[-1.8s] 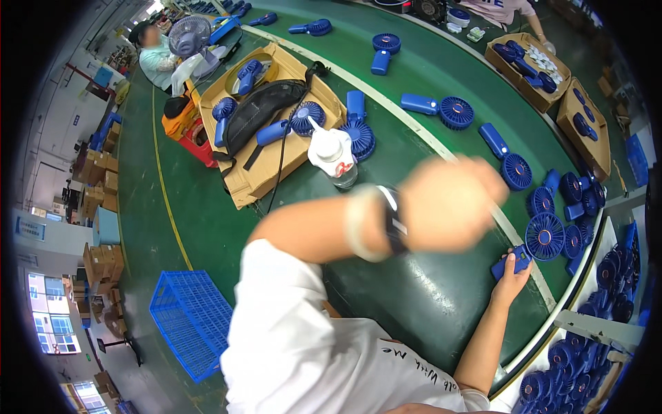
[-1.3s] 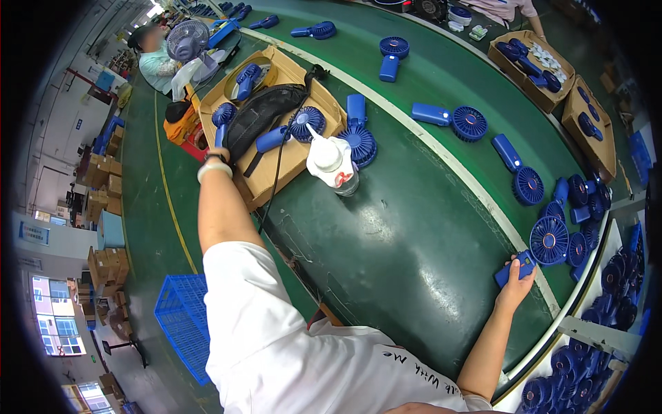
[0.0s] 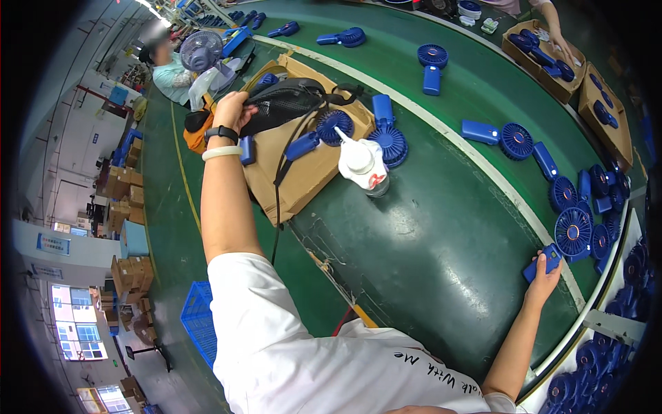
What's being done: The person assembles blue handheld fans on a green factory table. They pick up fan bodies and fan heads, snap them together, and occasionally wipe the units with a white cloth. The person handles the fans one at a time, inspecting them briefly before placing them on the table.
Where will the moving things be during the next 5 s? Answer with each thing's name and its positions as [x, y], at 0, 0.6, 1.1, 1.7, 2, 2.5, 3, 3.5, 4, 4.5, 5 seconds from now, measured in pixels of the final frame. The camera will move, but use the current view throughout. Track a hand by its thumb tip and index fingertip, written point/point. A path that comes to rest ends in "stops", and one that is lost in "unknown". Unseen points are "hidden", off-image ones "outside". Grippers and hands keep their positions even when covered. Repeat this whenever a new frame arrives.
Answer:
black waist bag: [281, 101] [224, 117] [98, 122] [110, 166] [232, 125] [303, 113] [305, 106] [319, 127] stops
clear bottle draped with white cloth: [364, 165] [364, 165] [364, 165] [364, 165] [364, 165] [364, 165] [364, 165] [364, 165] [340, 179] [349, 175] [337, 168]
blue handheld fan: [565, 241] [564, 237] [566, 240] [565, 237] [561, 237] [552, 248] [555, 252] [555, 251] [561, 265] [550, 272] [535, 269]
left hand: [247, 93]/[246, 95] [201, 107]/[206, 107] [84, 144]/[83, 132] [94, 175]/[97, 165] [213, 125]/[217, 122] [282, 117]/[291, 105] [283, 110]/[291, 97] [462, 237]/[479, 209] [329, 204]/[311, 192] [364, 198]/[354, 172] [357, 183]/[346, 171]
right hand: [542, 254]/[550, 247] [544, 252]/[550, 246] [545, 254]/[551, 247] [545, 251]/[549, 245] [539, 252]/[547, 245] [535, 269]/[543, 249] [537, 273]/[546, 254] [537, 272]/[545, 253] [541, 283]/[549, 263] [530, 290]/[537, 272] [517, 288]/[522, 270]

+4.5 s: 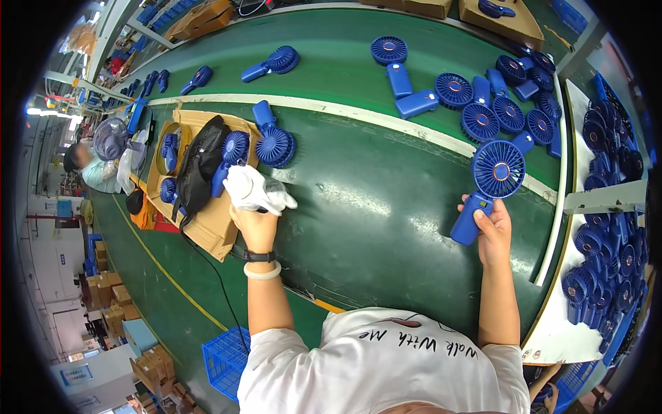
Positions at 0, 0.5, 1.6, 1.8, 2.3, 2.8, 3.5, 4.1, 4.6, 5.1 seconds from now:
clear bottle draped with white cloth: [257, 190] [245, 190] [286, 195] stops
blue handheld fan: [490, 183] [473, 188] [479, 181] [485, 180] [481, 178] [477, 172] [434, 136] [428, 134] [439, 141] [428, 135]
blue handheld fan: [272, 139] [272, 139] [309, 144] [312, 134] [225, 138] [235, 154] [248, 175] stops
blue handheld fan: [480, 113] [480, 113] [480, 113] [480, 113] [480, 113] [480, 113] [478, 118] [515, 218] [520, 212] [502, 128]
left hand: [278, 203]/[260, 185] [266, 193]/[252, 188] [315, 155]/[332, 119] [323, 157]/[337, 126] [241, 124]/[232, 106] [299, 178]/[281, 153] [438, 161]/[435, 146] [439, 161]/[434, 140] [446, 168]/[443, 146] [435, 160]/[434, 141]
right hand: [476, 211]/[477, 189] [460, 215]/[460, 195] [469, 208]/[468, 189] [472, 206]/[472, 188] [469, 206]/[468, 186] [465, 202]/[466, 179] [469, 141]/[480, 109] [539, 243]/[534, 223] [522, 243]/[514, 228] [521, 165]/[492, 138]

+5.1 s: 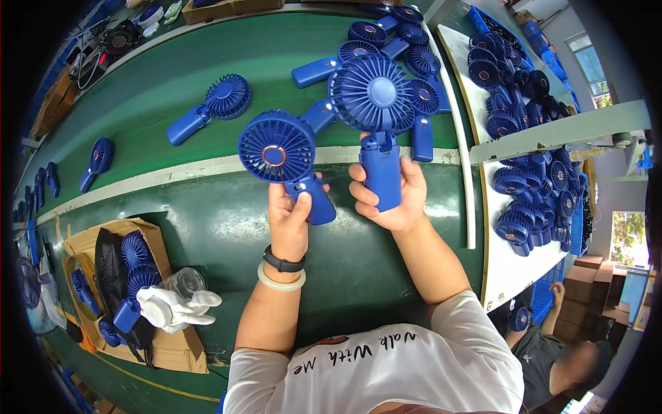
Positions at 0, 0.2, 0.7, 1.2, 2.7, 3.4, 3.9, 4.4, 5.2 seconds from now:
blue handheld fan: [287, 164] [281, 173] [285, 174] [286, 171] [268, 186] [270, 183] [284, 185] [299, 211] [536, 239]
blue handheld fan: [373, 119] [373, 119] [349, 139] [348, 140] [296, 163] [296, 162] [309, 164] [316, 180] [525, 242]
blue handheld fan: [323, 112] [323, 112] [323, 112] [323, 112] [381, 155] [380, 161] [384, 163] [389, 167] [572, 297]
blue handheld fan: [216, 105] [216, 105] [216, 105] [216, 105] [216, 105] [216, 105] [216, 105] [216, 105] [322, 121]
left hand: [305, 191]/[297, 165] [269, 195]/[302, 176] [277, 193]/[304, 179] [283, 193]/[295, 163] [263, 209]/[310, 168] [267, 204]/[309, 168] [290, 211]/[318, 173] [313, 231]/[328, 174] [285, 126]/[280, 89]
right hand: [409, 155]/[365, 138] [396, 147]/[355, 144] [349, 169]/[344, 148] [347, 172]/[340, 154] [405, 171]/[360, 177] [369, 194]/[363, 173] [368, 197]/[362, 176] [363, 198]/[354, 172] [540, 307]/[530, 246]

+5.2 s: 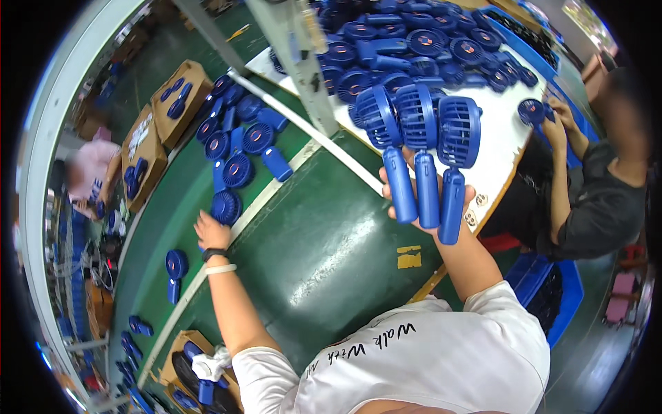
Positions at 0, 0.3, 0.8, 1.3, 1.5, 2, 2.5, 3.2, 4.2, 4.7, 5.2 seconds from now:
blue handheld fan: [386, 143] [441, 121] [483, 103] hidden hidden hidden hidden hidden hidden hidden hidden
blue handheld fan: [419, 143] [467, 126] [495, 101] hidden hidden hidden hidden hidden hidden hidden hidden
blue handheld fan: [456, 155] [496, 143] [503, 98] [490, 100] hidden hidden hidden hidden hidden hidden hidden
blue handheld fan: [222, 213] [229, 208] [227, 251] [217, 245] [214, 242] [201, 242] [206, 251] [203, 261] stops
blue handheld fan: [237, 164] [237, 164] [237, 164] [237, 164] [237, 164] [237, 164] [248, 184] [291, 205] [234, 200] [227, 214] [196, 154]
left hand: [221, 227]/[201, 211] [226, 228]/[207, 208] [242, 264]/[252, 236] [269, 253]/[255, 241] [255, 253]/[251, 237] [252, 259]/[243, 236] [266, 256]/[246, 244] [249, 255]/[241, 242] [265, 250]/[249, 247] stops
right hand: [478, 190]/[399, 149] [510, 177]/[451, 129] [505, 83]/[500, 89] [494, 93]/[502, 80] [423, 130]/[421, 113] [261, 189]/[248, 171] [263, 198]/[240, 175] [335, 228]/[313, 229] [266, 187]/[247, 214] [260, 223]/[251, 222] [200, 167]/[206, 165]

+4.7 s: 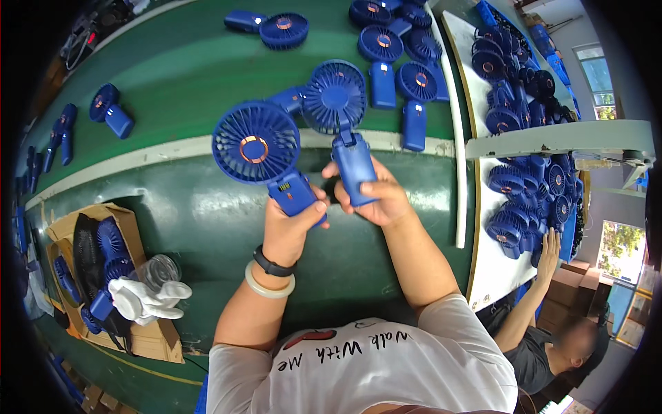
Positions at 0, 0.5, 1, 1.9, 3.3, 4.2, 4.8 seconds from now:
blue handheld fan: [267, 158] [270, 159] [272, 162] [251, 164] [240, 168] [259, 172] [251, 167]
blue handheld fan: [341, 121] [360, 12] outside outside hidden hidden hidden
blue handheld fan: [272, 28] [272, 28] [289, 21] [276, 29] [299, 84] [257, 131] [271, 130]
blue handheld fan: [293, 99] [293, 99] [293, 99] [293, 99] [293, 99] [311, 59] [361, 84]
left hand: [323, 205]/[308, 179] [324, 201]/[309, 181] [324, 201]/[311, 184] [306, 195]/[295, 180] [292, 199]/[279, 152] [313, 206]/[277, 166] [301, 206]/[277, 162]
right hand: [369, 176]/[339, 151] [354, 30]/[351, 34] [300, 43]/[320, 12] [365, 57]/[282, 64] [308, 133]/[303, 112] [321, 93]/[336, 72] [395, 121]/[346, 117]

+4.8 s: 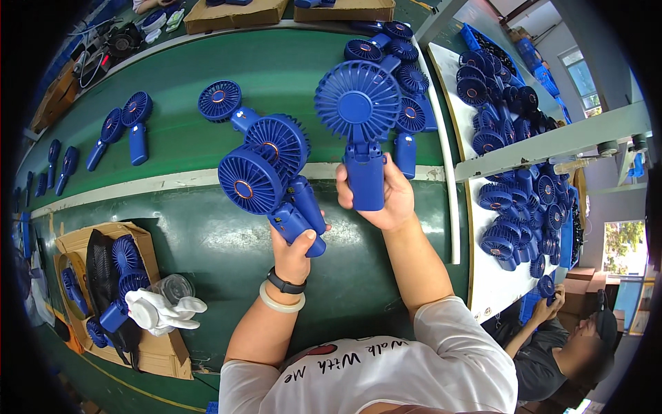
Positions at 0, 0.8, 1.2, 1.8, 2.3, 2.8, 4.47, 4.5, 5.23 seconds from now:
blue handheld fan: [266, 196] [265, 196] [325, 233] [319, 238] [236, 220] [255, 227] [429, 225] [441, 227] [528, 225]
blue handheld fan: [287, 162] [284, 162] [356, 184] [347, 187] [233, 176] [262, 174] [450, 238] [461, 240] [539, 237]
blue handheld fan: [360, 124] [362, 131] [330, 131] [188, 221] [188, 221] [188, 221] [188, 221] [188, 221] [267, 205]
blue handheld fan: [227, 106] [227, 106] [227, 106] [287, 102] [341, 107] [341, 119] [489, 268] [498, 272] [554, 266]
left hand: [311, 229]/[288, 192] [310, 230]/[285, 193] [355, 260]/[352, 227] [350, 260]/[335, 226] [292, 223]/[249, 208] [315, 237]/[268, 208] [383, 305]/[398, 267] [379, 304]/[398, 271] [279, 257]/[262, 233]
right hand: [389, 152]/[348, 151] [353, 162]/[351, 141] [327, 177]/[336, 154] [302, 124]/[306, 113] [375, 131]/[336, 133] [336, 152]/[332, 136] [471, 272]/[428, 239] [484, 271]/[445, 242] [537, 264]/[528, 243]

